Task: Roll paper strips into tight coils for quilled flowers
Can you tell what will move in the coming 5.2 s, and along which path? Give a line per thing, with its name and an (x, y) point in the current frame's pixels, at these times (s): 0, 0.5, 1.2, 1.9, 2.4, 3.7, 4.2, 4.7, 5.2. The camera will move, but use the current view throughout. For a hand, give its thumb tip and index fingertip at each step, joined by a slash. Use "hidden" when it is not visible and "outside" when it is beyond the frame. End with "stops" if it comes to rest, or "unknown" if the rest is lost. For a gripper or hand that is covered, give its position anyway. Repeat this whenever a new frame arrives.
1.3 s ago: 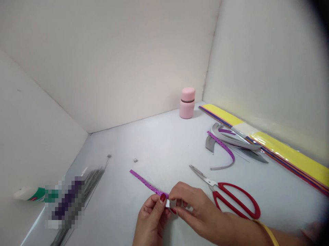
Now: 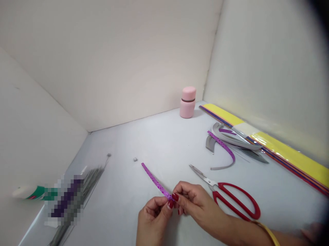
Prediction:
purple patterned paper strip: (159, 185) (167, 184) (173, 191) (172, 199) (170, 196) (177, 218) (184, 221) (170, 199) (168, 199)
left hand: (174, 201)/(173, 203) (177, 204)/(173, 210) (174, 203)/(168, 207) (167, 195)/(172, 201) (168, 197)/(169, 200) (167, 209)/(174, 200) (169, 202)/(172, 204) (169, 197)/(169, 200) (166, 199)/(168, 205)
right hand: (171, 195)/(176, 205) (181, 196)/(169, 199) (176, 205)/(170, 210) (171, 202)/(174, 209) (169, 202)/(173, 212) (172, 197)/(168, 209) (171, 201)/(171, 215) (170, 205)/(172, 213) (170, 205)/(170, 216)

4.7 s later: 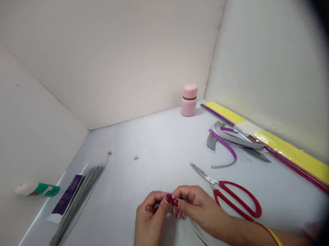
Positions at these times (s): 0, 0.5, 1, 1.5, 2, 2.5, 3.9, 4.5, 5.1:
purple patterned paper strip: (171, 197) (169, 196) (184, 211) (181, 215) (178, 215) (180, 213) (169, 196) stops
left hand: (170, 195)/(170, 198) (166, 196)/(169, 203) (169, 203)/(175, 195) (168, 197)/(171, 199) (165, 203)/(171, 199) (168, 203)/(170, 192) (168, 193)/(169, 200) (166, 202)/(170, 199) (171, 201)/(169, 192)
right hand: (171, 203)/(173, 210) (171, 202)/(171, 213) (173, 196)/(170, 204) (172, 199)/(172, 209) (171, 201)/(171, 208) (173, 195)/(172, 204) (172, 198)/(173, 203) (172, 198)/(173, 204) (173, 194)/(171, 199)

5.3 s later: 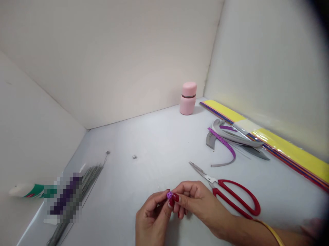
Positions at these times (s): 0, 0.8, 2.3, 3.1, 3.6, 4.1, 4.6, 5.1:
left hand: (174, 201)/(172, 195) (168, 201)/(169, 194) (167, 196)/(167, 197) (168, 201)/(170, 201) (168, 198)/(170, 198) (164, 204)/(171, 198) (166, 199)/(171, 197) (166, 203)/(171, 196)
right hand: (171, 195)/(171, 201) (171, 197)/(173, 205) (170, 195)/(172, 202) (172, 189)/(173, 196) (170, 196)/(173, 202) (172, 200)/(176, 202) (173, 199)/(176, 201) (170, 199)/(171, 199)

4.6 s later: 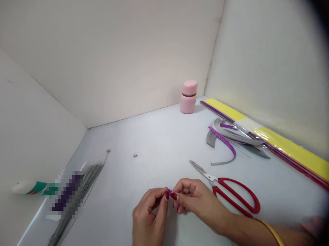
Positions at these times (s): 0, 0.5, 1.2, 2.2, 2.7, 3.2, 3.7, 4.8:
right hand: (173, 197)/(175, 199) (170, 197)/(170, 197) (170, 194)/(171, 201) (171, 192)/(170, 200) (171, 192)/(172, 200) (170, 193)/(172, 203) (171, 197)/(168, 204) (171, 198)/(172, 202)

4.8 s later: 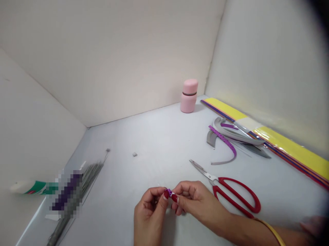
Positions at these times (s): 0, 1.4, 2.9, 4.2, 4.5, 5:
left hand: (167, 191)/(167, 193) (171, 195)/(171, 191) (167, 198)/(170, 188) (169, 195)/(168, 188) (172, 197)/(168, 186) (172, 196)/(167, 188)
right hand: (171, 198)/(172, 202) (173, 191)/(175, 203) (171, 195)/(173, 202) stops

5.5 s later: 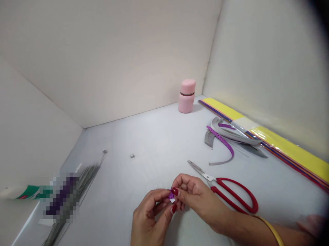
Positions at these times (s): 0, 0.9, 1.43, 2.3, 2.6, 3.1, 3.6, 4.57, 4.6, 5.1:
left hand: (173, 205)/(170, 194) (170, 198)/(171, 201) (172, 198)/(169, 201) (171, 197)/(164, 194) (171, 197)/(171, 200) (173, 198)/(172, 197) (169, 196)/(172, 198) (172, 195)/(175, 200) stops
right hand: (171, 188)/(175, 194) (171, 191)/(170, 193) (171, 197)/(170, 200) (171, 198)/(170, 202) (171, 196)/(170, 198) (173, 195)/(171, 199) (170, 195)/(172, 196) (171, 194)/(173, 196) (171, 195)/(173, 197) (170, 192)/(173, 198)

